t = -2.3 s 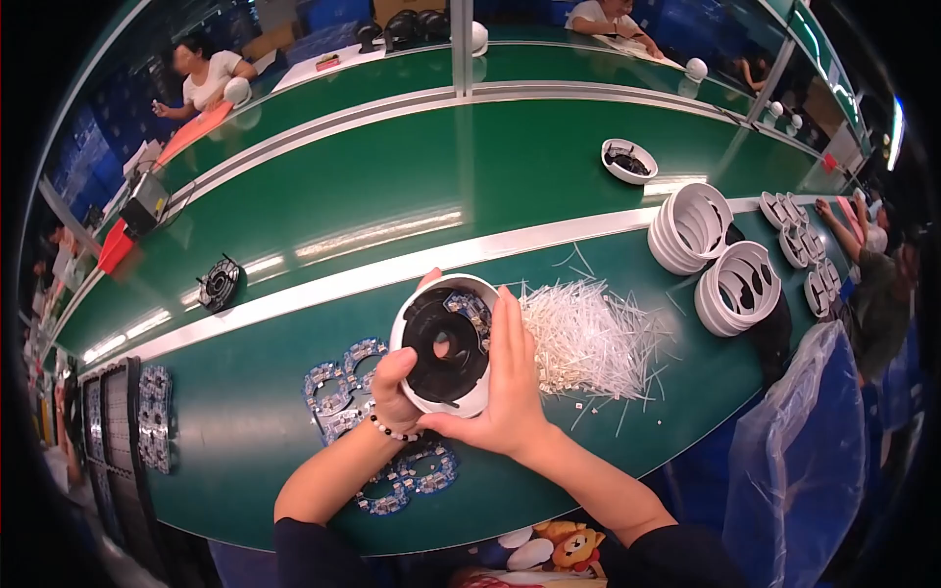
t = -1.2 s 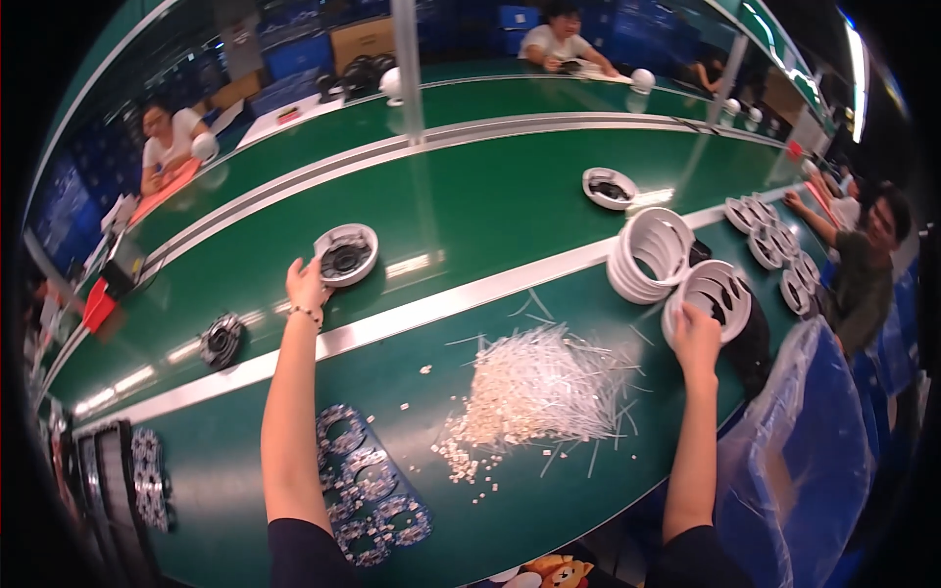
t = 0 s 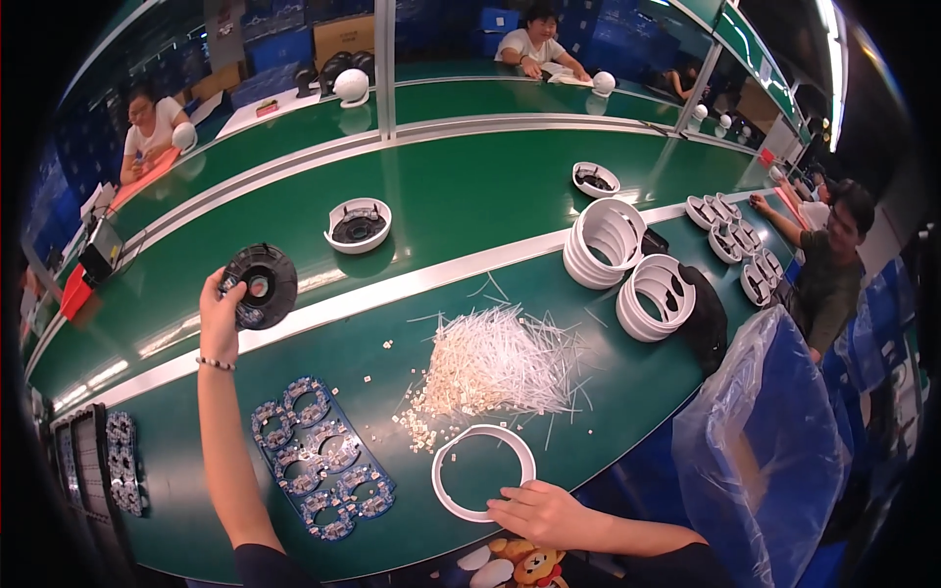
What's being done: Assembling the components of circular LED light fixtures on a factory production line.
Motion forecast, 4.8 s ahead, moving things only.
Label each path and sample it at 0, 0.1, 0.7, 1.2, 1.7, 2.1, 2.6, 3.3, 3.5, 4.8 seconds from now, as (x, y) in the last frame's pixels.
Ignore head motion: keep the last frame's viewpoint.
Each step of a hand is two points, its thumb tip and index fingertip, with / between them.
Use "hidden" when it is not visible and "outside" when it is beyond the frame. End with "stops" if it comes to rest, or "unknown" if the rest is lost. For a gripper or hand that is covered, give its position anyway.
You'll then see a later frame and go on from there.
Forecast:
white plastic ring housing: (484, 472) (481, 472) (472, 473) (442, 333) (420, 366) (438, 346) (411, 369) (424, 361) (424, 359) (399, 379)
black round plate with circuit board: (259, 287) (270, 288) (256, 324) (366, 317) (404, 359) (374, 331) (410, 354) (399, 338) (398, 335) (399, 355)
left hand: (240, 283)/(235, 265) (251, 284)/(247, 264) (292, 289)/(302, 268) (366, 348)/(320, 285) (354, 346)/(401, 339) (315, 336)/(376, 318) (336, 336)/(407, 336) (320, 330)/(379, 325) (313, 328)/(379, 323) (344, 335)/(400, 332)
right hand: (512, 523)/(499, 509) (497, 529)/(487, 506) (469, 519)/(463, 430) (452, 330)/(459, 302) (396, 415)/(456, 317) (419, 390)/(474, 308) (383, 426)/(445, 322) (391, 422)/(447, 319) (391, 421)/(453, 315) (374, 443)/(426, 341)

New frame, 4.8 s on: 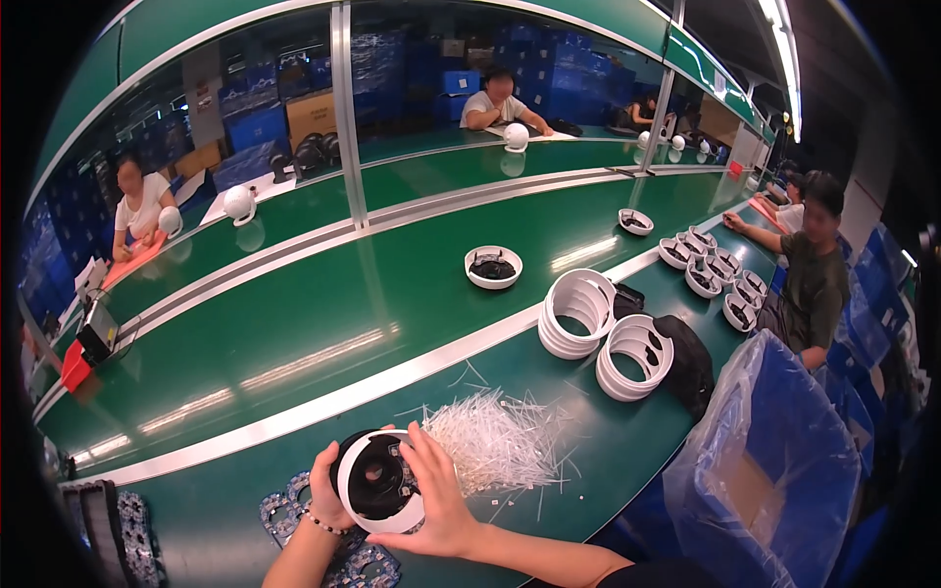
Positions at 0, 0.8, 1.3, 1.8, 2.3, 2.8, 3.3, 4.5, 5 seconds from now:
white plastic ring housing: (384, 482) (402, 477) (401, 477) (401, 457) (372, 469) (359, 477) (333, 430) (353, 326) (353, 326)
black round plate with circuit board: (375, 472) (398, 474) (398, 474) (396, 458) (372, 473) (359, 481) (330, 432) (352, 327) (352, 327)
left hand: (334, 439)/(386, 430) (329, 431)/(395, 431) (349, 459)/(388, 443) (338, 437)/(387, 432) (325, 437)/(373, 436) (317, 442)/(354, 445) (288, 406)/(312, 416) (313, 518)/(278, 492) (325, 531)/(279, 485)
right hand: (372, 533)/(406, 444) (377, 533)/(407, 432) (377, 532)/(407, 428) (402, 506)/(393, 499) (395, 512)/(386, 499) (401, 510)/(391, 501) (398, 497)/(389, 473) (407, 556)/(394, 538) (404, 550)/(390, 528)

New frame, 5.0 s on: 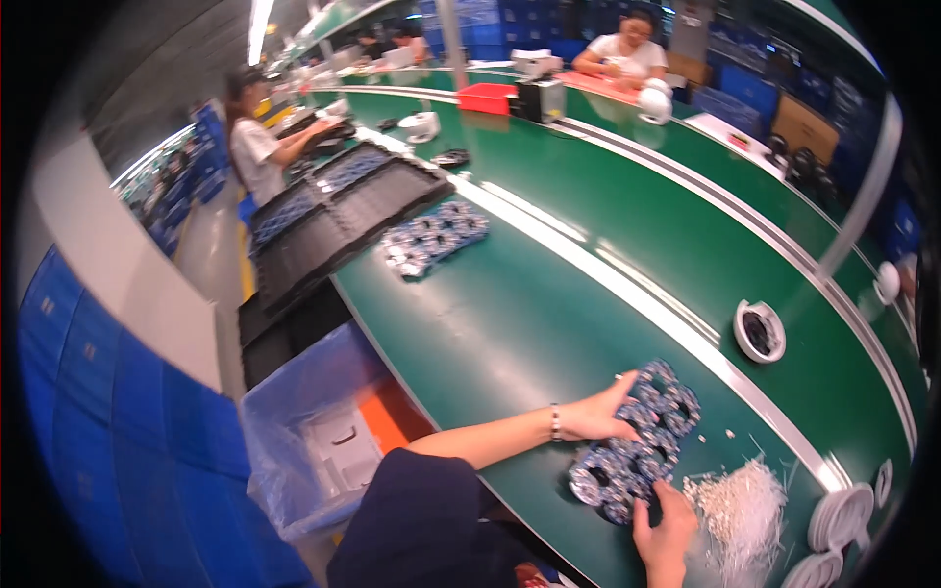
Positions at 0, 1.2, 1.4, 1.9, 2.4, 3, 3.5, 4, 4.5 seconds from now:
blue circuit board panel: (637, 441) (691, 441) (678, 432) (453, 234) (447, 234) (447, 232) (452, 230) (362, 191) (308, 199)
blue circuit board panel: (434, 238) (434, 238) (434, 238) (434, 238) (434, 238) (447, 235) (450, 230) (361, 190) (311, 197)
left hand: (636, 437)/(646, 371) (648, 423)/(659, 412) (643, 413)/(646, 403) (420, 222)/(426, 222) (403, 229)/(399, 235) (418, 235)/(392, 245) (419, 236)/(424, 228) (326, 209)/(331, 202) (286, 211)/(293, 206)
right hand: (639, 506)/(658, 487) (679, 469)/(677, 456) (664, 492)/(668, 469) (587, 529)/(587, 508) (614, 501)/(619, 474) (542, 480)/(547, 457) (556, 478)/(559, 460) (555, 473)/(556, 454) (487, 519)/(488, 496)

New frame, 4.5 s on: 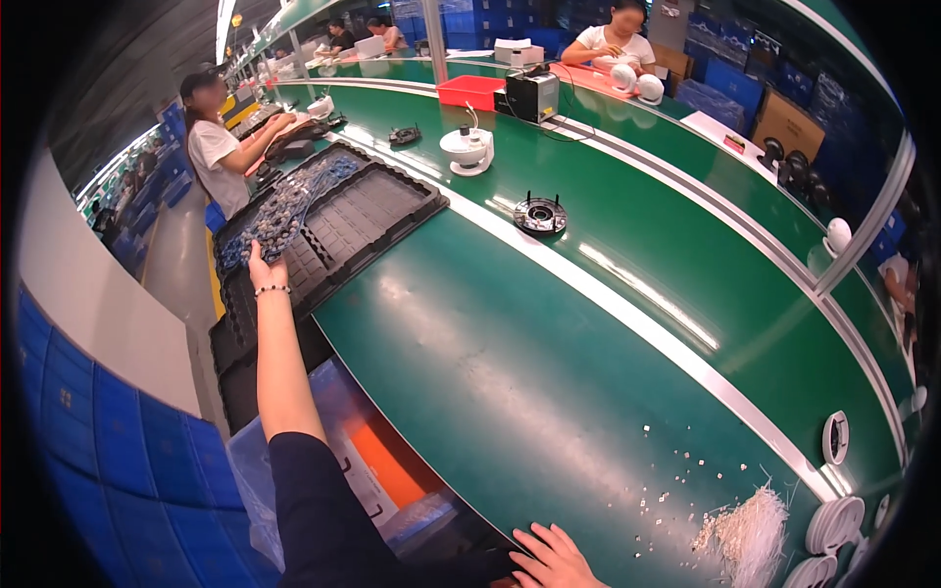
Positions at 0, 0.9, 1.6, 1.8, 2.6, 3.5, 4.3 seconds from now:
black round plate with circuit board: (540, 216) (540, 216) (540, 216) (631, 263) (745, 415) (838, 520) hidden
white plastic ring housing: (812, 573) (812, 573) (812, 573) (812, 573) (812, 573) (816, 587) outside
left hand: (251, 238)/(258, 230) (244, 231)/(251, 217) (436, 204)/(432, 195) (522, 215)/(505, 202) (565, 287)/(562, 280) (706, 352)/(708, 334) (715, 384)/(721, 360)
right hand: (521, 575)/(520, 555) (515, 562)/(510, 524) (509, 557)/(505, 524) (496, 561)/(506, 523) outside (806, 584)/(806, 586) outside

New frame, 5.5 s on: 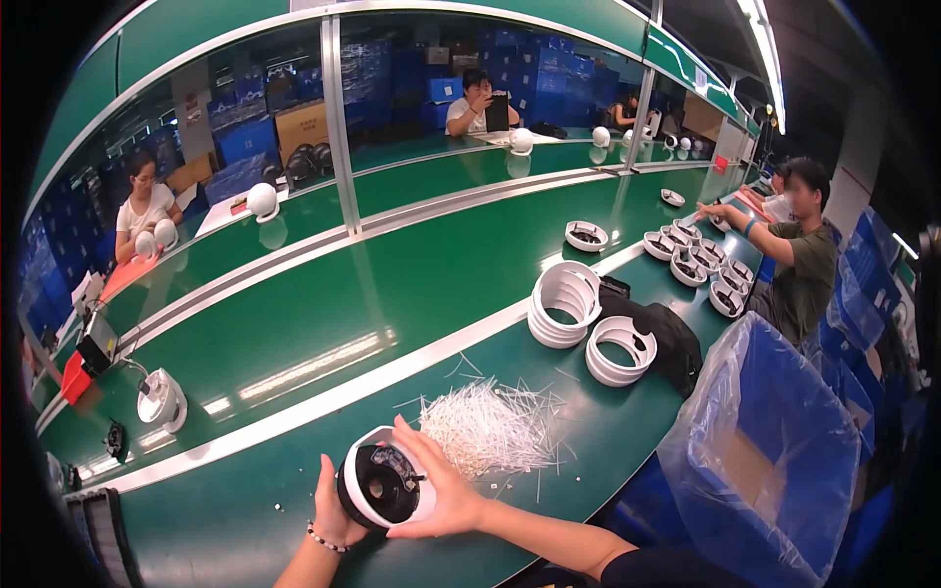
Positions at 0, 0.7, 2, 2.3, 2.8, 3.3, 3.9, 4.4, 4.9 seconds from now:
black round plate with circuit board: (379, 485) (374, 490) (364, 489) (370, 516) (382, 488) (364, 476) (382, 472) (370, 390) (412, 314)
white plastic ring housing: (390, 478) (370, 492) (337, 489) (361, 515) (384, 481) (364, 465) (386, 463) (373, 385) (413, 311)
left hand: (319, 453)/(385, 447) (315, 462)/(378, 446) (313, 465)/(375, 451) (311, 470)/(373, 470) (341, 492)/(373, 462) (314, 470)/(361, 459) (325, 463)/(364, 465) (321, 402)/(333, 395) (386, 322)/(386, 323)
right hand: (394, 530)/(400, 428) (382, 539)/(382, 444) (377, 540)/(380, 437) (394, 558)/(357, 466) (386, 540)/(387, 452) (388, 536)/(373, 490) (402, 522)/(382, 509) (497, 419)/(509, 387) (593, 366)/(608, 353)

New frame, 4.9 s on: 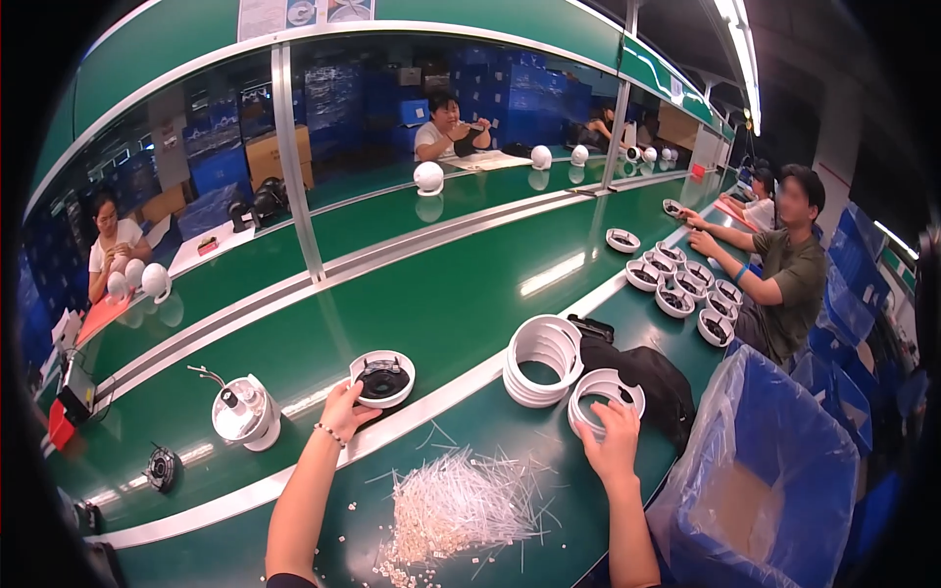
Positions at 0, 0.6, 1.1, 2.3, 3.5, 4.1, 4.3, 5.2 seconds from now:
black round plate with circuit board: (382, 379) (455, 364) stops
white plastic ring housing: (382, 378) (455, 363) stops
white plastic ring housing: (607, 401) (607, 399) (580, 428) (398, 538) (377, 518) (376, 525) (366, 553) (369, 545)
black round plate with circuit board: (162, 467) (162, 467) (162, 467) (162, 467) (257, 435) (362, 532) (357, 540) (360, 547)
left hand: (358, 382)/(359, 379) (336, 415)/(334, 393) (340, 470)/(339, 439) (400, 537)/(377, 489) (250, 441)/(245, 430) (374, 544)/(345, 488) (335, 526)/(356, 503) (322, 517)/(365, 507)
right hand: (579, 424)/(595, 409) (585, 422)/(593, 422) (562, 485)/(566, 483) (406, 576)/(406, 500) (387, 522)/(386, 476) (375, 568)/(403, 466) outside/(386, 486) outside/(389, 491)

